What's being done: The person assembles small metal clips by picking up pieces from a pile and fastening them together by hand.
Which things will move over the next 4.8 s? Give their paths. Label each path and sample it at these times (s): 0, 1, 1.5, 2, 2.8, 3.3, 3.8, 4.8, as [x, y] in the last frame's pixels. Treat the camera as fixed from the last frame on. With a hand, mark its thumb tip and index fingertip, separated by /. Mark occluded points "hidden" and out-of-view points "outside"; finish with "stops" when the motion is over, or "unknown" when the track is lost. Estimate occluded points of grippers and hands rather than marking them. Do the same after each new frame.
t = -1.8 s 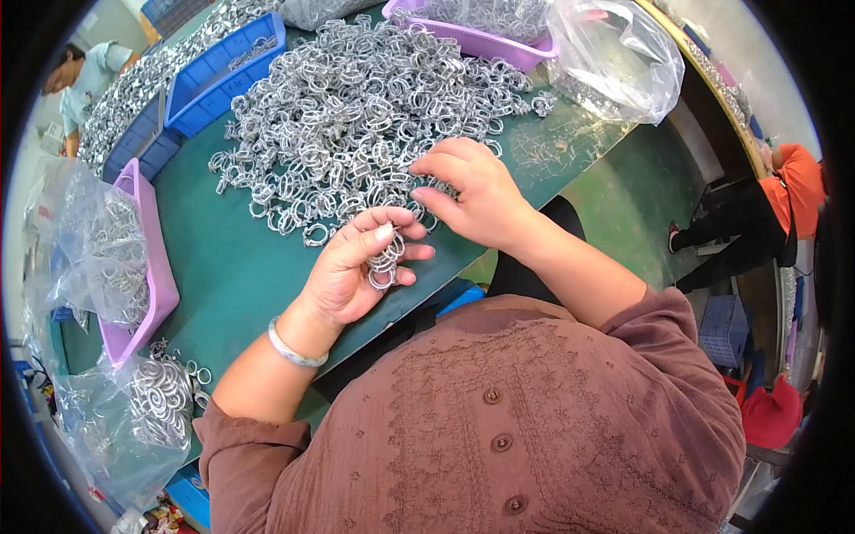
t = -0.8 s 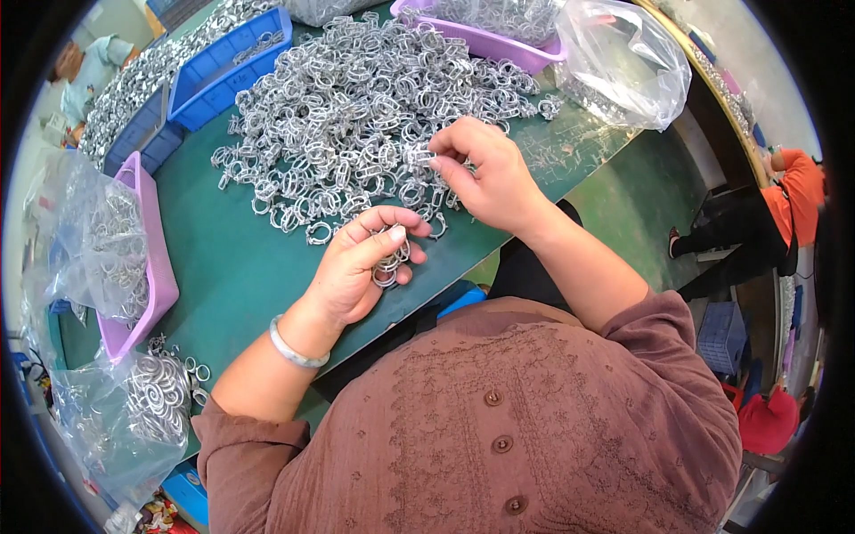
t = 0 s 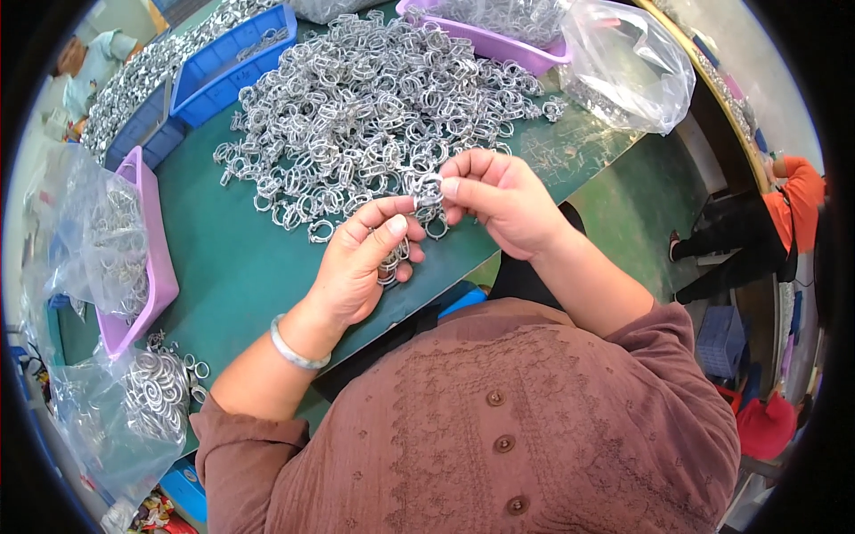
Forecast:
bunch of silver metal ring clips: [391, 262] [393, 263] [394, 264] [394, 265] [393, 262] [389, 247] [388, 240] [400, 260]
silver metal ring clip: [427, 191] [426, 220] [426, 217] [427, 218] [429, 221] [431, 224] [431, 224] [418, 223]
left hand: [401, 219]/[413, 205] [399, 214]/[418, 218] [405, 222]/[419, 218] [405, 221]/[418, 220] [399, 218]/[419, 212] [417, 233]/[420, 214] [419, 239]/[417, 210] [409, 218]/[424, 212]
right hand: [447, 184]/[442, 180] [445, 213]/[444, 214] [450, 207]/[445, 213] [446, 210]/[442, 217] [446, 227]/[442, 221] [451, 232]/[445, 209] [451, 231]/[443, 206] [437, 231]/[431, 213]

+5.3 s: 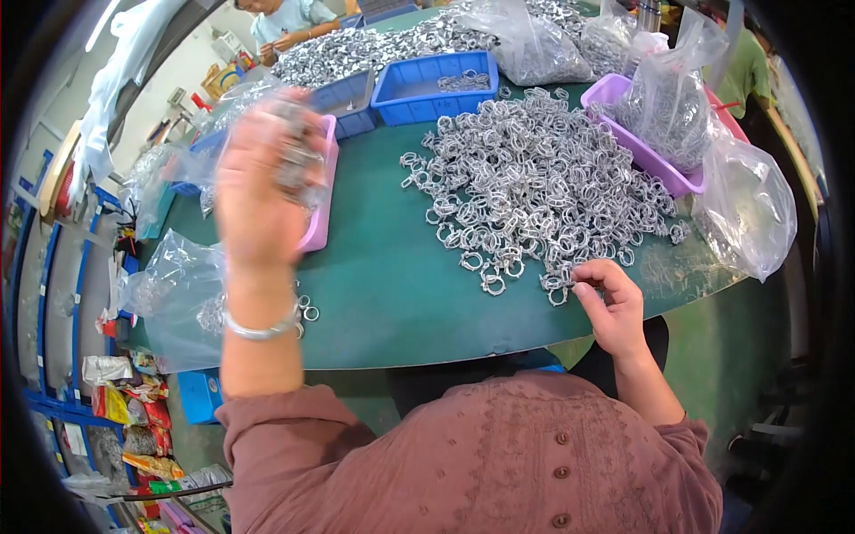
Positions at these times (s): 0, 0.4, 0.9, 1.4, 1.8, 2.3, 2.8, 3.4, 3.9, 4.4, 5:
silver metal ring clip: hidden hidden hidden [568, 260] [564, 260] [555, 287] [555, 283] [559, 275] stops
left hand: [277, 122]/[299, 97] [237, 148]/[225, 139] [480, 227]/[483, 214] [540, 265]/[547, 254] [539, 272]/[549, 231] [553, 288]/[560, 271] [546, 273]/[555, 265] stops
right hand: [580, 287]/[581, 275] [592, 280]/[592, 267] [570, 290]/[573, 278] [571, 280]/[574, 274] [582, 260]/[571, 260] [571, 268]/[560, 282] [569, 280]/[564, 266] [577, 273]/[573, 264] [579, 274]/[573, 266] [581, 274]/[573, 267] [570, 283]/[570, 268]

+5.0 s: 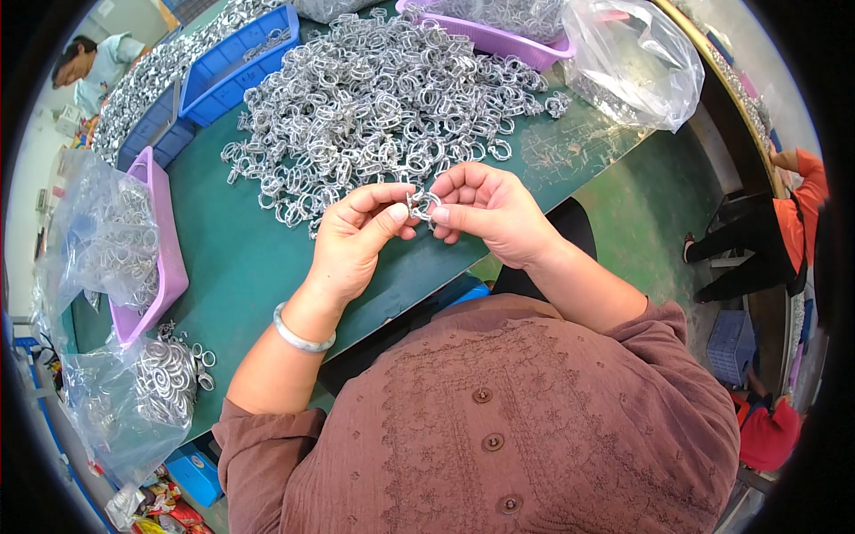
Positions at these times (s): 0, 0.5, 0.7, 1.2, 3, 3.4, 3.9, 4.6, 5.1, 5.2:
silver metal ring clip: [423, 206] [425, 204] [422, 207] [426, 207] [367, 223] [377, 238] [381, 239] [386, 240] [391, 247] [391, 249]
silver metal ring clip: hidden hidden hidden hidden hidden hidden hidden [440, 206] [438, 213] [446, 222]
left hand: [401, 209]/[410, 189] [388, 191]/[405, 185] [395, 200]/[411, 218] [410, 218]/[414, 205] [362, 197]/[398, 183] [387, 203]/[402, 201] [418, 232]/[431, 222] [410, 228]/[419, 200] [407, 224]/[412, 192] [406, 224]/[412, 194]
right hand: [439, 209]/[434, 192] [442, 209]/[436, 186] [444, 215]/[437, 194] [446, 217]/[437, 195] [451, 225]/[450, 198] [450, 232]/[452, 211] [462, 227]/[460, 221] [459, 209]/[451, 208] [460, 212]/[449, 209] [463, 219]/[456, 216]

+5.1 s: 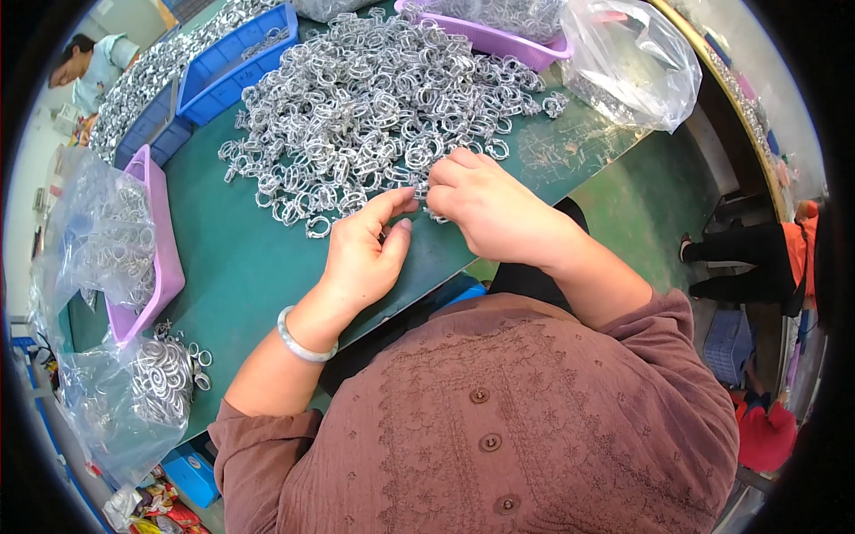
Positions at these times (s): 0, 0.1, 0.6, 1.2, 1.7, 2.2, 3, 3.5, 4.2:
silver metal ring clip: [436, 211] [444, 220] [430, 212] [428, 205] [428, 205] [429, 204] [430, 206] [426, 207] [398, 217]
left hand: [405, 223]/[409, 190] [404, 223]/[410, 192] [411, 213]/[427, 206] [406, 212]/[423, 193] [405, 213]/[422, 192] [408, 209]/[419, 198] [415, 220]/[421, 192] [413, 218]/[421, 190] [376, 204]/[407, 185]
right hand: [458, 210]/[447, 207] [461, 217]/[454, 214] [452, 221]/[447, 214] [449, 213]/[439, 196] [450, 207]/[437, 198] [449, 211]/[441, 200] [449, 216]/[445, 188] [449, 215]/[445, 184] [461, 197]/[450, 177]

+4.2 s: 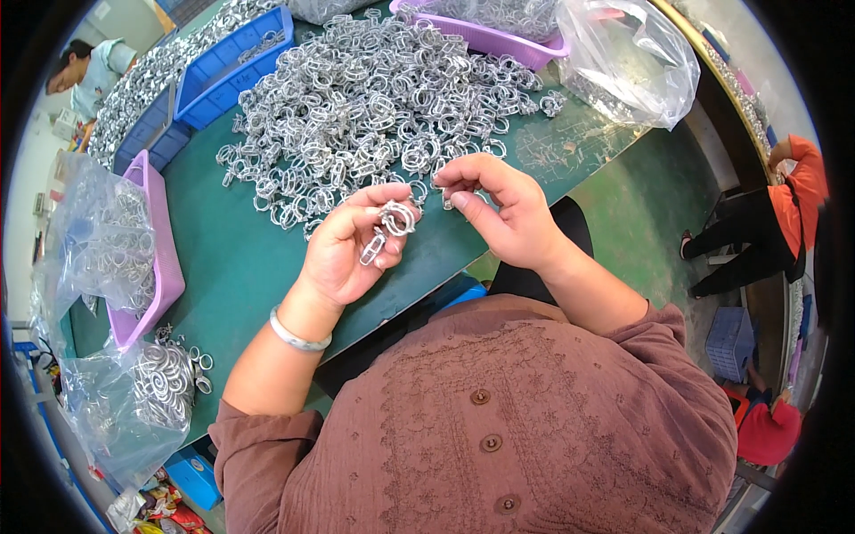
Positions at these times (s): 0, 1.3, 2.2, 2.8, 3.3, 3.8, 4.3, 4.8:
silver metal ring clip: [373, 247] [387, 253] [387, 252] [387, 252] [386, 251] [386, 250] [377, 227] [374, 230]
left hand: [374, 206]/[405, 187] [402, 211]/[405, 202] [413, 238]/[411, 225] [394, 204]/[408, 202] [394, 205]/[410, 200] [393, 204]/[413, 196] [405, 218]/[401, 177] [407, 221]/[397, 171]
right hand: [459, 199]/[448, 179] [435, 182]/[427, 176] [431, 189]/[425, 192] [437, 211]/[431, 193] [439, 210]/[427, 179] [439, 210]/[427, 179] [437, 213]/[431, 188] [440, 213]/[431, 191]

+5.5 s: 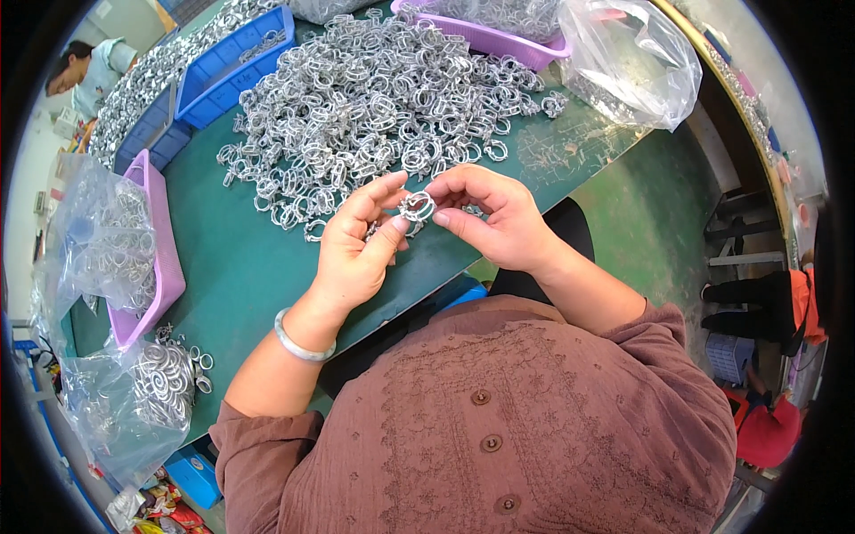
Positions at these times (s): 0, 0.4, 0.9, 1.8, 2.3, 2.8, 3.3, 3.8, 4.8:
silver metal ring clip: [373, 231] hidden hidden [361, 244] [385, 259] [383, 250] [382, 248] [390, 253] hidden
silver metal ring clip: [417, 207] [413, 206] [411, 202] [366, 220] hidden hidden hidden hidden hidden
silver metal ring clip: [415, 228] [415, 228] [415, 228] [411, 212] [404, 213] [423, 206] [424, 204] [424, 203] hidden
left hand: [405, 221]/[401, 177] [402, 218]/[404, 180] [399, 216]/[407, 181] [353, 191]/[373, 193] [393, 208]/[409, 216] [389, 204]/[406, 220] [384, 204]/[403, 214] [394, 207]/[413, 224] [379, 211]/[387, 201]
right hand: [439, 216]/[434, 194] [442, 215]/[432, 196] [439, 213]/[435, 199] [427, 225]/[424, 202] [419, 229]/[410, 198] [438, 216]/[425, 187] [439, 216]/[427, 186] [440, 214]/[428, 184] [622, 81]/[628, 58]

